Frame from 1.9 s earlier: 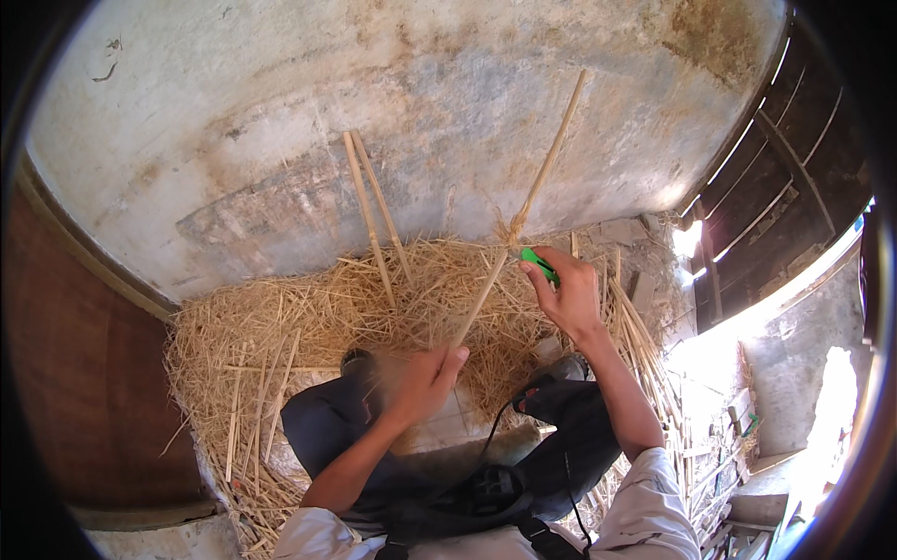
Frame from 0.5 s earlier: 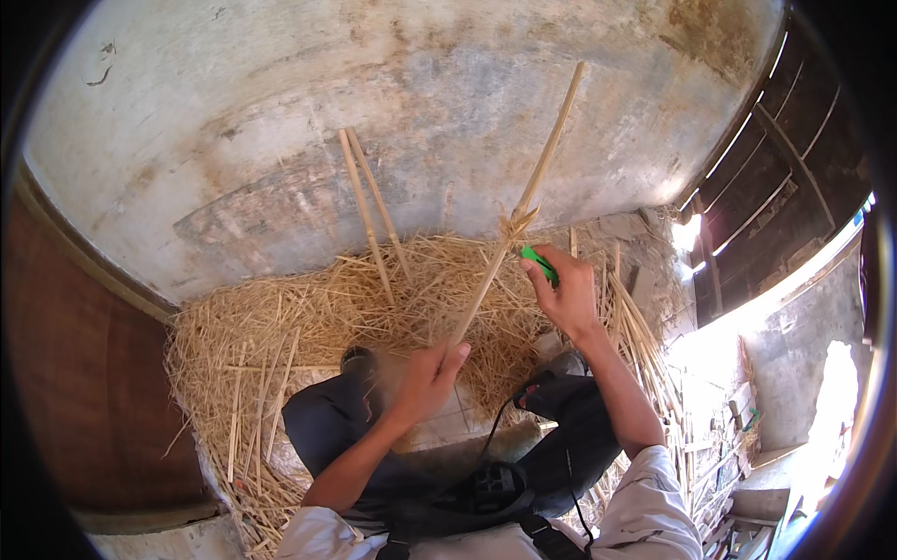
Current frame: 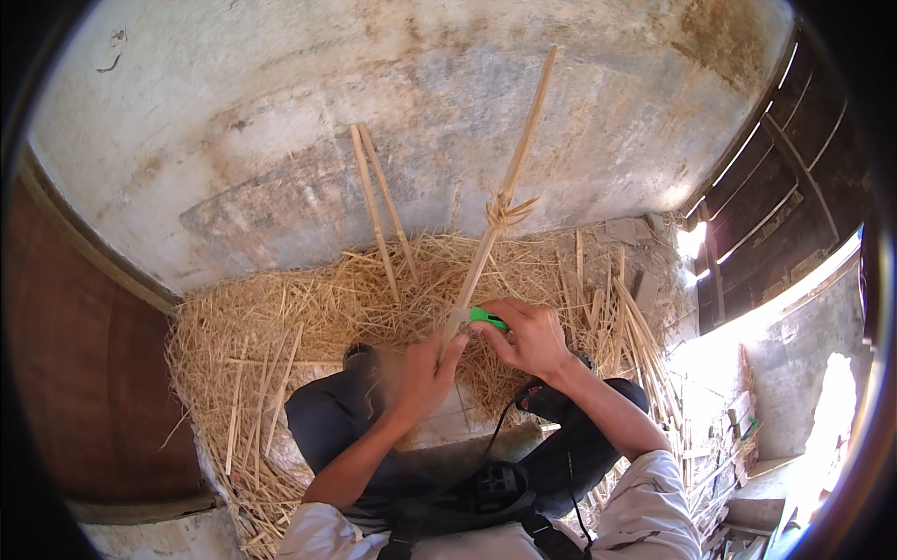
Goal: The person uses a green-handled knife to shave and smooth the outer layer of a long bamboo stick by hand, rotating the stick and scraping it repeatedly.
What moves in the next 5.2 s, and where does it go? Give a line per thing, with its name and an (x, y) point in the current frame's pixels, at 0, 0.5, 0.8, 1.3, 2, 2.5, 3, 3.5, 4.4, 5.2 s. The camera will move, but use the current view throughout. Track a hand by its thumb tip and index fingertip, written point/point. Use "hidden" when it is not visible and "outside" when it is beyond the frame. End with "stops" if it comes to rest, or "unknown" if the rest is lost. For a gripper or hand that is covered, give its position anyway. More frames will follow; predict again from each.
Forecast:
long bamboo stick: (498, 216) (503, 218) (508, 224) (490, 214) (526, 229) (525, 229) (511, 224) (515, 231) (479, 202) (546, 201)
green-handled knife: (486, 318) (500, 301) (541, 258) (520, 292) (554, 256) (540, 264) (491, 323) (528, 276) (520, 294) (539, 277)
left hand: (462, 339)/(460, 331) (463, 340)/(456, 341) (467, 346)/(459, 347) (461, 335)/(457, 335) (474, 347)/(468, 349) (475, 346)/(473, 359) (472, 350)/(467, 364) (474, 352)/(460, 372) (451, 328)/(454, 340) (475, 325)/(499, 336)
right hand: (477, 327)/(483, 310) (493, 310)/(498, 296) (532, 264)/(538, 254) (511, 298)/(514, 284) (540, 260)/(548, 247) (533, 274)/(531, 273) (482, 333)/(486, 316) (516, 283)/(521, 270) (500, 297)/(505, 285) (505, 280)/(498, 273)

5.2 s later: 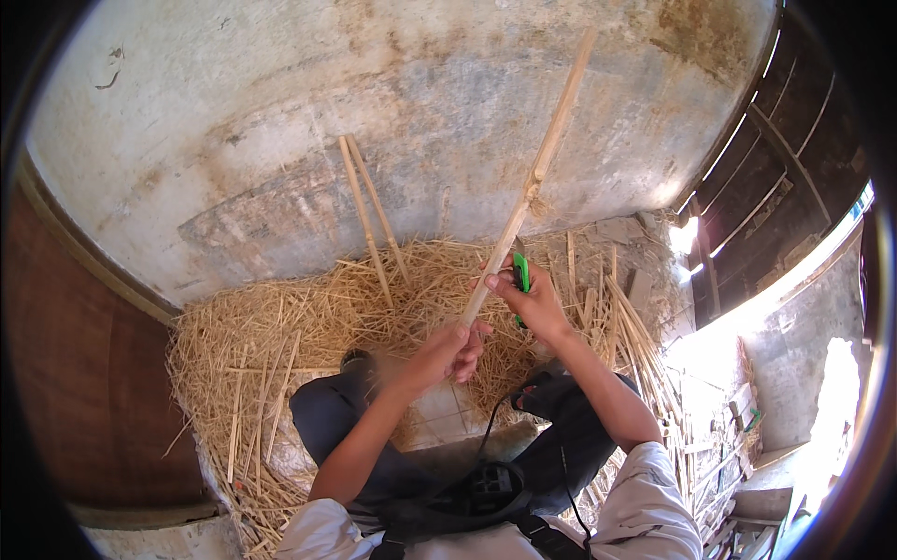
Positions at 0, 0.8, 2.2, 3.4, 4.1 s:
long bamboo stick: (526, 200) (490, 200) (520, 219) (504, 201) (527, 216)
green-handled knife: (521, 274) (476, 314) (546, 241) (480, 309) (545, 248)
left hand: (461, 323)/(486, 333) (455, 329)/(453, 338) (467, 343)/(455, 343) (451, 333)/(453, 345) (466, 344)/(457, 353)
right hand: (488, 278)/(482, 272) (469, 323)/(472, 304) (537, 240)/(543, 229) (473, 318)/(479, 301) (532, 251)/(539, 242)

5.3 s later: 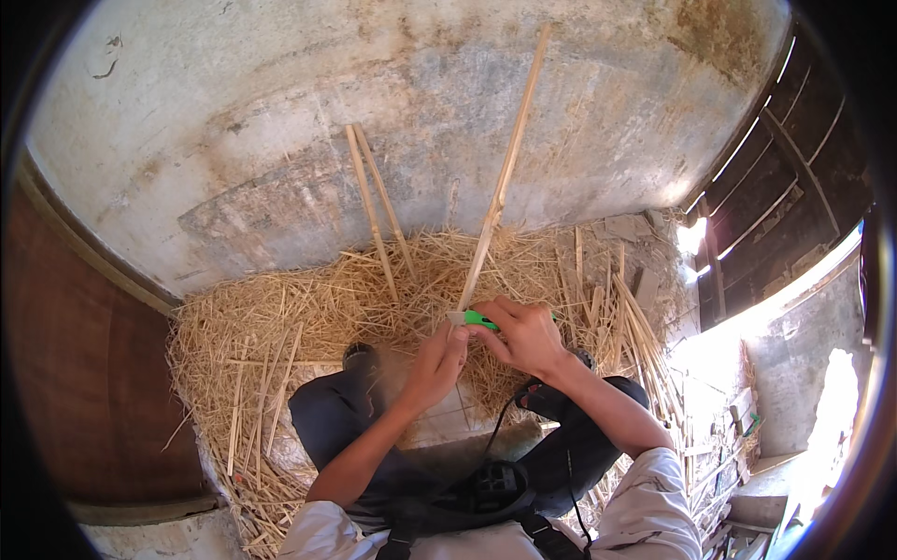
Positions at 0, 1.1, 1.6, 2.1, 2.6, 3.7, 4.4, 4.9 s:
long bamboo stick: (499, 199) (519, 221) (519, 220) (495, 213) (500, 213) (499, 207) (526, 221) (496, 208)
green-handled knife: (481, 321) (535, 264) (539, 261) (481, 320) (503, 293) (489, 317) (549, 250) (488, 318)
left hand: (459, 327)/(468, 342) (470, 338)/(466, 353) (463, 338)/(469, 357) (464, 333)/(454, 336) (460, 333)/(447, 339) (465, 335)/(450, 337) (475, 343)/(463, 350) (476, 342)/(472, 338)
right hand: (473, 330)/(477, 310) (523, 267)/(532, 257) (525, 264)/(535, 260) (474, 328)/(481, 311) (491, 299)/(501, 284) (481, 324)/(487, 306) (539, 253)/(543, 244) (481, 327)/(488, 311)

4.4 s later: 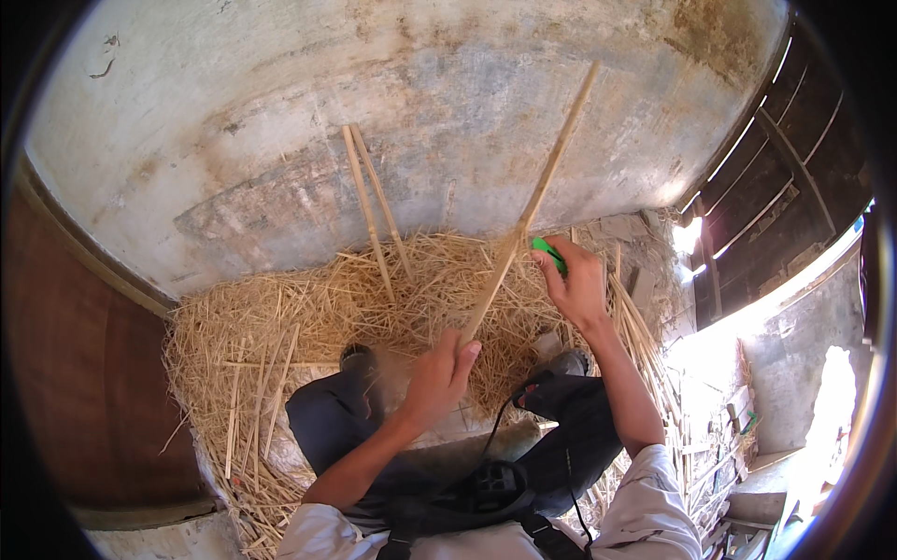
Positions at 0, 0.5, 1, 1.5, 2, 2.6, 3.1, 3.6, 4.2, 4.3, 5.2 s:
long bamboo stick: (524, 221) (494, 209) (495, 201) (498, 212) (490, 209) (503, 212) (502, 212) (502, 219) (512, 234) (518, 233) (485, 208)
green-handled knife: (547, 251) (487, 319) (484, 315) (488, 321) (474, 329) (508, 285) (507, 280) (513, 268) (536, 248) (540, 244) (472, 335)
left hand: (474, 344)/(462, 351) (475, 342)/(470, 339) (458, 336)/(460, 347) (474, 343)/(478, 350) (464, 337)/(470, 345) (460, 336)/(462, 365) (461, 335)/(461, 364) (462, 336)/(463, 363) (472, 343)/(469, 369) (473, 343)/(474, 366) (475, 346)/(464, 338)
right hand: (537, 254)/(541, 245) (479, 327)/(486, 312) (481, 318)/(487, 303) (480, 326)/(488, 312) (469, 338)/(475, 321) (494, 289)/(504, 277) (494, 284)/(503, 272) (500, 273)/(508, 261) (524, 247)/(532, 247) (532, 241)/(532, 246) (469, 347)/(470, 328)

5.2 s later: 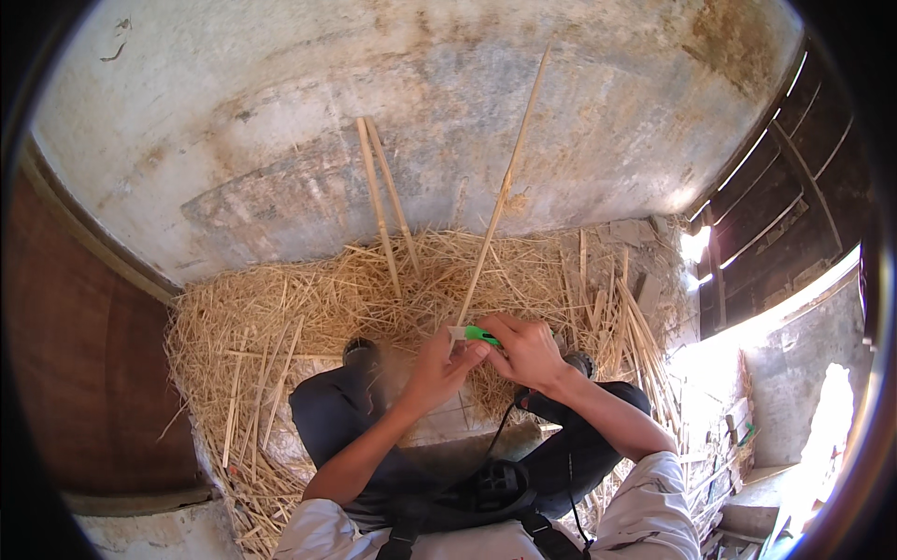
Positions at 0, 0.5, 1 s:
long bamboo stick: (499, 207) (499, 202) (540, 225)
green-handled knife: (481, 335) (482, 327) (546, 272)
left hand: (483, 345)/(472, 337) (477, 336)/(458, 338) (491, 351)/(471, 355)
right hand: (477, 346)/(479, 327) (479, 337)/(480, 321) (532, 277)/(536, 270)

